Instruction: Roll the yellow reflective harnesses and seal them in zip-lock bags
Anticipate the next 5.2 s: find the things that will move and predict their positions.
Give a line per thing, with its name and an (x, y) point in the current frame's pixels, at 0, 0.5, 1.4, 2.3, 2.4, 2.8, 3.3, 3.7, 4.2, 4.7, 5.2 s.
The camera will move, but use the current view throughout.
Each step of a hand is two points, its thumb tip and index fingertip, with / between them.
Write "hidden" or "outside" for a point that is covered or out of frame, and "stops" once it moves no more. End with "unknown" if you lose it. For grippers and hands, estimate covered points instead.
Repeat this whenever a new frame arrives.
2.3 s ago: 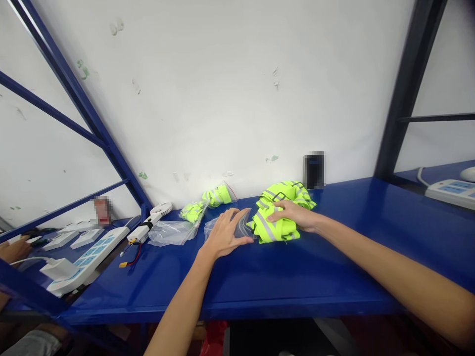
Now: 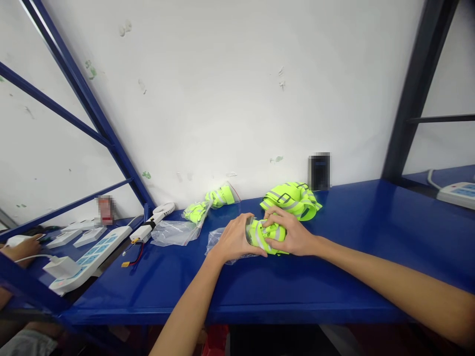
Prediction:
yellow reflective harness: (267, 236) (264, 240) (267, 235) (259, 234) (260, 233) (253, 229) (253, 230) (254, 234) (253, 238) (255, 237) (252, 240)
left hand: (268, 258)/(256, 218) (265, 268)/(258, 224) (279, 263)/(262, 223) (261, 259)/(256, 215) (262, 255)/(256, 214) (259, 249)/(253, 216) (263, 254)/(256, 219) (265, 255)/(258, 224) (266, 255)/(260, 224) (268, 252)/(263, 225) (270, 257)/(269, 223)
right hand: (267, 240)/(265, 229) (272, 254)/(261, 244) (262, 233)/(259, 225) (260, 226)/(257, 213) (260, 225)/(260, 208) (265, 250)/(254, 213) (264, 243)/(250, 220) (262, 246)/(255, 237) (259, 247)/(252, 240) (256, 244)/(256, 251) (261, 274)/(257, 259)

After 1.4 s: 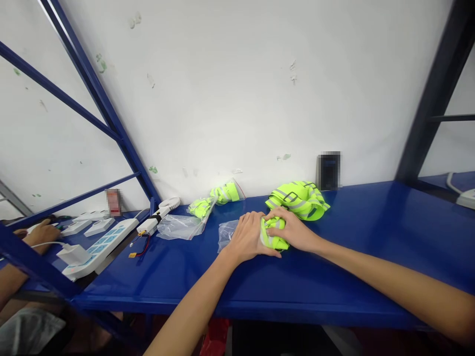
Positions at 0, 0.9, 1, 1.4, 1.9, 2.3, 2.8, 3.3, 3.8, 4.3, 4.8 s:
yellow reflective harness: (272, 233) (264, 232) (266, 231) (259, 227) (259, 229) (259, 232) (259, 236) (260, 235) (258, 238) (255, 240) (253, 246)
clear zip-lock bag: (237, 235) (235, 232) (236, 233) (234, 232) (236, 233) (236, 234) (235, 234) (234, 233) (234, 232) (243, 233) (254, 239)
left hand: (284, 262)/(268, 221) (266, 257)/(262, 213) (267, 254)/(262, 212) (264, 247)/(259, 214) (269, 252)/(261, 217) (271, 254)/(264, 222) (271, 254)/(266, 222) (273, 251)/(269, 223) (276, 256)/(276, 221) (266, 265)/(267, 212) (259, 262)/(265, 239)
right hand: (268, 231)/(265, 223) (266, 224)/(263, 211) (266, 223)/(266, 206) (271, 249)/(260, 211) (270, 242)/(256, 218) (268, 244)/(261, 236) (265, 245)/(258, 238) (262, 242)/(261, 249) (266, 272)/(263, 258) (263, 274)/(250, 249) (264, 293)/(245, 255)

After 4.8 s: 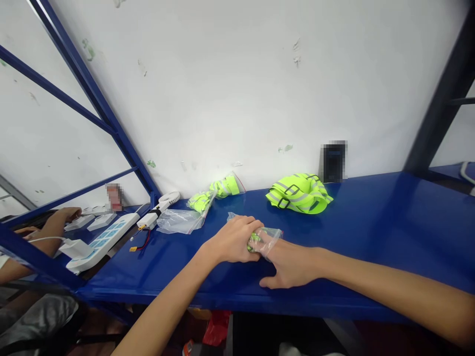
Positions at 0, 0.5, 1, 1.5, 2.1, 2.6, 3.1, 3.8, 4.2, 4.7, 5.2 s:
yellow reflective harness: (252, 241) (241, 229) (244, 232) (243, 233) (245, 233) stops
clear zip-lock bag: (253, 234) (244, 227) (246, 230) (246, 230) (246, 229) (251, 232) stops
left hand: (258, 257)/(265, 234) (261, 229)/(256, 201) (259, 204)/(257, 217) (260, 206)/(261, 216) (258, 201)/(257, 209) (266, 205)/(267, 212) (266, 204)/(268, 209) (266, 205)/(265, 214) (267, 210)/(268, 215) (264, 207)/(263, 213) (269, 215)/(267, 216)
right hand: (262, 289)/(244, 251) (266, 224)/(268, 238) (265, 234)/(271, 229) (265, 233)/(262, 225) (263, 225)/(266, 220) (264, 216)/(266, 221) (266, 214)/(266, 219) (267, 215)/(267, 219) (267, 215)/(269, 220) (267, 219)/(269, 223) (266, 221)/(267, 225)

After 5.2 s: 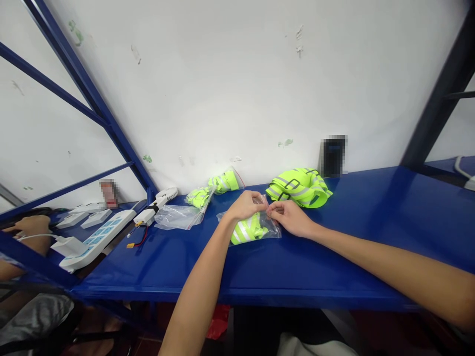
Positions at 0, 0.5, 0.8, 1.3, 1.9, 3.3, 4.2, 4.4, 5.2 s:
yellow reflective harness: (248, 228) (248, 229) (248, 229) (247, 229) (248, 230) (246, 226) (250, 225) (251, 225) (244, 188)
clear zip-lock bag: (251, 224) (250, 225) (250, 225) (250, 226) (249, 226) (247, 222) (250, 221) (250, 221) (243, 185)
left hand: (269, 208)/(267, 209) (265, 205)/(264, 205) (266, 210)/(264, 202) (264, 210)/(266, 198) (263, 207)/(263, 196) (257, 200)/(256, 193) (255, 198)/(258, 192) (255, 198)/(260, 190) (249, 206)/(251, 200)
right hand: (266, 214)/(267, 218) (266, 217)/(267, 220) (265, 216)/(266, 219) (265, 215)/(266, 218) (264, 211)/(264, 216) (266, 210)/(268, 216) (263, 207)/(266, 215) (264, 208)/(266, 214) (291, 180)/(290, 172)

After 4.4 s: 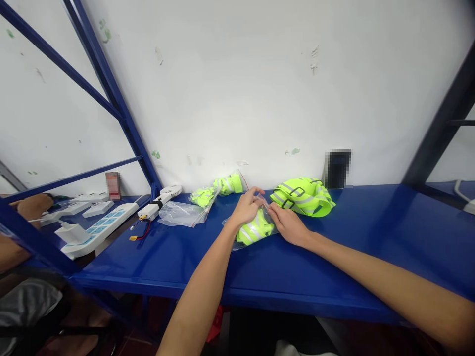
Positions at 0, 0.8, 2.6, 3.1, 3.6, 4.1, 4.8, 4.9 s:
yellow reflective harness: (255, 227) (249, 192) hidden hidden (253, 187) stops
clear zip-lock bag: (254, 223) (248, 189) hidden hidden (256, 184) stops
yellow reflective harness: (299, 196) (299, 198) (269, 213) (281, 194) (280, 206) (283, 221) (292, 246) (292, 246)
left hand: (262, 201)/(266, 195) (253, 209)/(255, 204) unknown
right hand: (270, 212)/(271, 218) (297, 187)/(296, 180) (282, 182)/(280, 179) (272, 148)/(266, 146) (282, 169)/(273, 165) (271, 174)/(264, 174) (280, 206)/(274, 189) (283, 198)/(282, 183)

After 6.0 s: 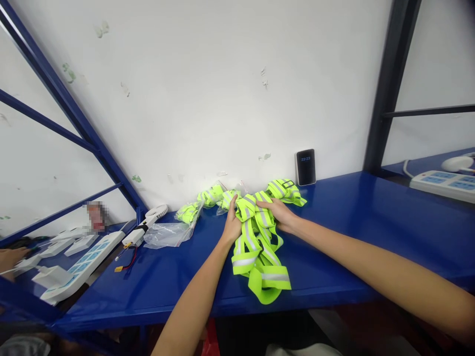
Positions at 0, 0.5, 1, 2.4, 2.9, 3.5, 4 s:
yellow reflective harness: (258, 244) (258, 236) (254, 238) (264, 201) (254, 201) (254, 212) (246, 226)
left hand: (248, 210)/(238, 194) (240, 201)/(252, 200) (241, 204)/(238, 196) (251, 207)/(245, 196) (247, 210)/(246, 201) (243, 218)/(250, 208) (228, 212)/(232, 213)
right hand: (254, 204)/(253, 202) (257, 201)/(254, 191) (259, 212)/(251, 198) (267, 189)/(269, 185) (266, 205)/(257, 185) (269, 214)/(250, 202) (267, 232)/(241, 228)

